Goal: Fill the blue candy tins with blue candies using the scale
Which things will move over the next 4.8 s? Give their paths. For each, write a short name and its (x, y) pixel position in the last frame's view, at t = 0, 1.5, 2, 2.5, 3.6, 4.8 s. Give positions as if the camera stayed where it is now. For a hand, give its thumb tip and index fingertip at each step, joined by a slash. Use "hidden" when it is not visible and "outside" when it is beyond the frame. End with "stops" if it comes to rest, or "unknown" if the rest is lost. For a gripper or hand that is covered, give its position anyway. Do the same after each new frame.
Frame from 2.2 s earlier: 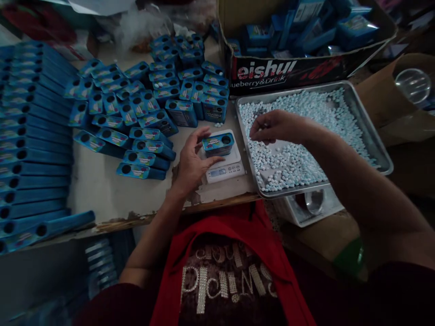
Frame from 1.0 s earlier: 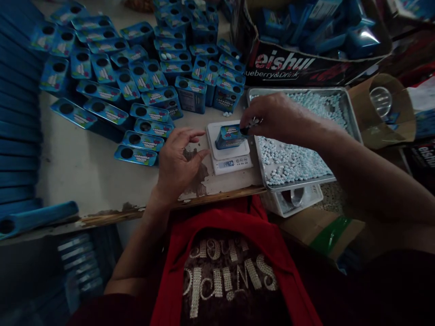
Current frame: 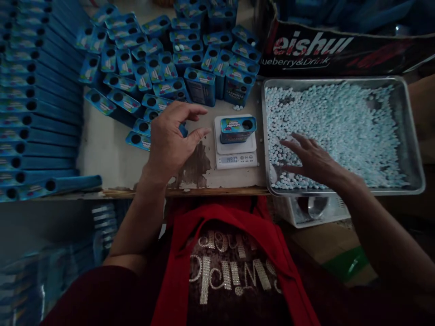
blue candy tin: (237, 129) (237, 129) (237, 129) (269, 125) (246, 120) (238, 128)
left hand: (212, 128)/(206, 116) (217, 138)/(217, 121) (222, 142)/(215, 109) (265, 135)/(269, 115) (245, 131)/(236, 111) (227, 137)/(213, 118)
right hand: (281, 163)/(278, 142) (292, 131)/(299, 134) (335, 92)/(340, 94) (383, 47)/(336, 90) (341, 92)/(346, 90) (334, 126)/(331, 123)

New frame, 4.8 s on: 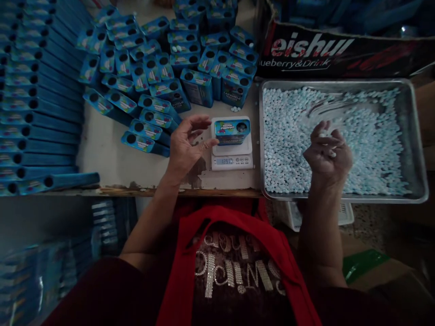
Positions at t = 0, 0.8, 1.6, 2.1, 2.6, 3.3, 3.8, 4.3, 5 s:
blue candy tin: (232, 130) (232, 130) (242, 126) (275, 129) (237, 127) (230, 129) (247, 120) (37, 164) (61, 177)
left hand: (220, 139)/(208, 119) (229, 144)/(219, 115) (244, 134)/(242, 119) (268, 131)/(272, 121) (235, 144)/(220, 110) (211, 124)/(203, 108) (239, 130)/(254, 113) (51, 166)/(35, 149) (80, 181)/(74, 154)
right hand: (333, 130)/(330, 126) (299, 123)/(294, 123) (286, 124)/(281, 124) (294, 132)/(292, 130) (300, 128)/(303, 129) (290, 126)/(292, 121) unknown

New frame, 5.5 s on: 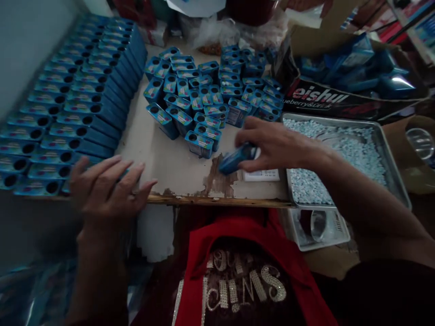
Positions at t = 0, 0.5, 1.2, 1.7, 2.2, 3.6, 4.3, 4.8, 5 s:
blue candy tin: (126, 175) (142, 171) stops
blue candy tin: (237, 158) (268, 146) (268, 146) (268, 145) (307, 150) (268, 145) stops
handful of light blue candies: hidden hidden (326, 156) (329, 154) (345, 144) (309, 149) (306, 133) (292, 134) (290, 135)
left hand: (159, 179)/(145, 163) (202, 177)/(213, 166) (231, 161)/(232, 154) (270, 154)/(264, 133) (305, 157)/(317, 143) (268, 154)/(263, 132) (256, 147)/(246, 131) (259, 152)/(246, 137) (259, 152)/(246, 137)
right hand: (235, 163)/(235, 150) (287, 159)/(300, 130) (322, 148)/(319, 159) (329, 144)/(303, 144) (379, 117)/(339, 117) (303, 137)/(310, 139) (295, 143)/(297, 138) (283, 143)/(280, 143) (282, 143)/(277, 141)

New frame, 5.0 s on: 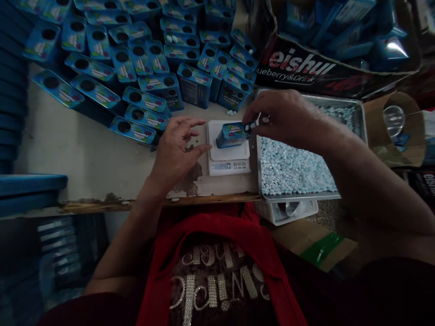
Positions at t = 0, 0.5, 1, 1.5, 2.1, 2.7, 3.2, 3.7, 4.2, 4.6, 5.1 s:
blue candy tin: (232, 134) (232, 134) (232, 134) (232, 134) (274, 136) (273, 137) (241, 135) (238, 135) (238, 135) (245, 131) (273, 140)
handful of light blue candies: (258, 121) (299, 125) hidden hidden hidden hidden hidden hidden hidden hidden hidden
left hand: (218, 145)/(206, 124) (206, 142)/(197, 125) (211, 145)/(203, 130) (228, 149)/(211, 117) (266, 146)/(276, 129) (273, 147)/(268, 128) (242, 155)/(227, 113) (214, 134)/(193, 108) (222, 142)/(201, 114) (243, 141)/(240, 126) (266, 141)/(272, 131)
right hand: (250, 131)/(243, 130) (288, 113)/(302, 116) (263, 153)/(264, 134) (302, 129)/(298, 143) (384, 87)/(334, 116) (339, 120)/(337, 134) (293, 137)/(295, 134) (293, 130)/(301, 137) (288, 142)/(290, 137) (281, 142)/(281, 135) (280, 136)/(281, 138)

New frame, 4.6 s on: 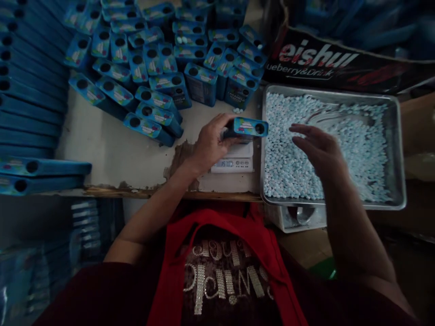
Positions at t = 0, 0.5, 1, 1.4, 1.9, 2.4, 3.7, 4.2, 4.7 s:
blue candy tin: (247, 129) (277, 138) (240, 134) (240, 134) (250, 125) (25, 142) hidden hidden (45, 151)
blue candy tin: (148, 129) (148, 129) (148, 129) (148, 129) (148, 129) (148, 129) (240, 127) stops
left hand: (246, 139)/(243, 123) (269, 139)/(276, 129) (236, 146)/(217, 107) (214, 137)/(201, 116) (241, 138)/(256, 111) outside/(12, 123) unknown
right hand: (287, 141)/(288, 134) (288, 135)/(289, 138) (328, 130)/(319, 135) (277, 159)/(277, 159) (275, 158)/(285, 158) (185, 138)/(181, 134) (237, 124)/(248, 118) (269, 164)/(273, 148) (323, 141)/(292, 147)

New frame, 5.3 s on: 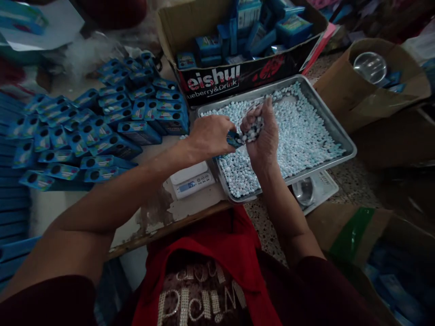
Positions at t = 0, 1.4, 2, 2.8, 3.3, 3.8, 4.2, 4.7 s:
blue candy tin: (234, 139) (182, 153) (182, 153) (182, 153) (182, 153) (182, 157) outside (36, 230)
left hand: (231, 147)/(235, 136) (183, 210)/(186, 215) (168, 154)/(171, 145) (135, 165)/(132, 160) (151, 168)/(150, 164) (172, 167)/(178, 152) outside (30, 227)/(48, 215)
right hand: (270, 90)/(248, 110) (215, 156)/(220, 150) (192, 142)/(189, 129) (216, 136)/(214, 138) (237, 163)/(238, 160) (226, 156)/(235, 151) (118, 168)/(118, 170) (128, 156)/(122, 168)

